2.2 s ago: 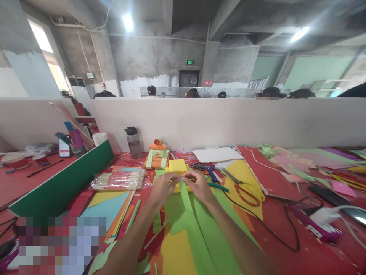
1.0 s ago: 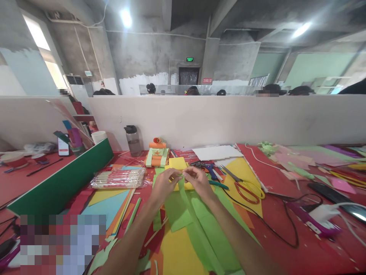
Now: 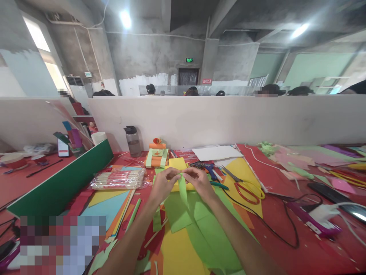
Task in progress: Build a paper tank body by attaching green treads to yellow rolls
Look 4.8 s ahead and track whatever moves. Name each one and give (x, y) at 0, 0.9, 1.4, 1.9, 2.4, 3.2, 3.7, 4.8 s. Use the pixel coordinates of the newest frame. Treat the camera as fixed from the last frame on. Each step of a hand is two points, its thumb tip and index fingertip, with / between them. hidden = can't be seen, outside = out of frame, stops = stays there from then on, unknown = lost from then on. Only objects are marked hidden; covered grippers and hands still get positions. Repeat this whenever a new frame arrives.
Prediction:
long light green paper strip: (189, 212) (190, 212) (188, 210) (186, 197) (175, 211) (182, 211) (179, 210) (179, 212)
left hand: (180, 175)/(181, 174) (182, 176)/(180, 179) (181, 177)/(182, 176) (170, 167)/(170, 166) (179, 175)/(180, 173) (180, 174)/(180, 172) (181, 174)/(181, 173) (181, 178)/(181, 180)
right hand: (184, 174)/(182, 173) (182, 177)/(181, 177) (184, 175)/(184, 175) (180, 180)/(180, 174) (183, 177)/(182, 174) (182, 178)/(180, 172) (183, 176)/(180, 174) (183, 178)/(184, 181)

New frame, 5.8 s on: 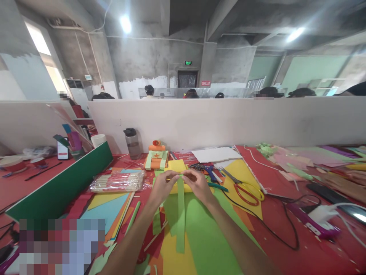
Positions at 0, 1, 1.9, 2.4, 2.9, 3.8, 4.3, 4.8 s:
long light green paper strip: (181, 212) (183, 211) (180, 211) (186, 211) (184, 211) (186, 213) (183, 213) (188, 208)
left hand: (180, 176)/(181, 175) (179, 178)/(181, 179) (179, 176)/(179, 179) (181, 177)/(181, 176) (181, 178)/(181, 174) (179, 178)/(180, 179) (178, 181)/(179, 184) (181, 178)/(180, 178)
right hand: (183, 177)/(180, 174) (182, 178)/(180, 176) (181, 180)/(180, 178) (183, 178)/(181, 175) (183, 177)/(181, 174) (181, 178)/(179, 176) (182, 179)/(182, 183) (183, 177)/(183, 176)

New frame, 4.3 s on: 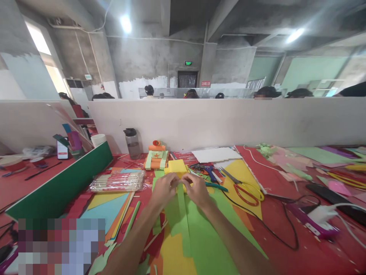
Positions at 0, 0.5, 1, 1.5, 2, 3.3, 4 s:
long light green paper strip: (183, 213) (188, 208) (188, 209) (192, 204) (192, 203) (175, 208) (181, 213)
left hand: (178, 181)/(179, 184) (181, 178)/(180, 178) (181, 176)/(181, 175) (181, 176)/(181, 174) (180, 176)/(180, 175) (179, 175)/(179, 175) (182, 179)/(178, 182)
right hand: (182, 179)/(182, 183) (183, 177)/(183, 176) (183, 177)/(181, 174) (184, 176)/(183, 174) (184, 176)/(182, 174) (182, 179)/(181, 174) (182, 179)/(182, 178)

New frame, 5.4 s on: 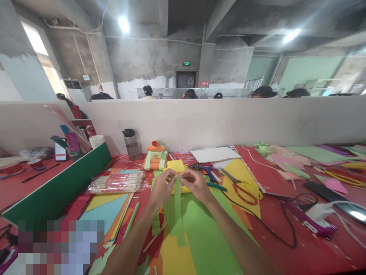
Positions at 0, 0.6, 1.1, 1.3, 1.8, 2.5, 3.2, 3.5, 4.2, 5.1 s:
long light green paper strip: (178, 209) (184, 208) (187, 207) (187, 207) (185, 209) (183, 208) (186, 209) (184, 208) stops
left hand: (179, 176)/(180, 176) (179, 176)/(179, 174) (179, 176)/(180, 176) (178, 176)/(179, 176) (178, 178)/(179, 179) (177, 181)/(179, 183) (177, 177)/(180, 179) (181, 178)/(180, 176) (180, 178)/(180, 173) (178, 176)/(179, 178)

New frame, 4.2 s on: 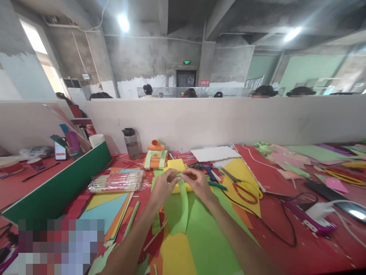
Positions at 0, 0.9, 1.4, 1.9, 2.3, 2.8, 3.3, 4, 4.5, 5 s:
long light green paper strip: (185, 205) (185, 205) (185, 206) (185, 207) (188, 204) (188, 201) (188, 201) (193, 203) (193, 205) (192, 210)
left hand: (180, 177)/(180, 172) (178, 175)/(179, 177) (179, 177)/(179, 179) (180, 178)/(180, 182) (179, 177)/(179, 178) (179, 176)/(178, 177) (179, 176)/(180, 176) (179, 178)/(180, 180) (179, 181)/(179, 184) (179, 183)/(180, 185)
right hand: (183, 175)/(180, 173) (181, 177)/(179, 175) (181, 177)/(178, 177) (183, 178)/(181, 180) (181, 179)/(180, 176) (183, 176)/(180, 173) (183, 175)/(180, 174) (182, 177)/(180, 177) (181, 179)/(180, 181) (183, 181)/(182, 182)

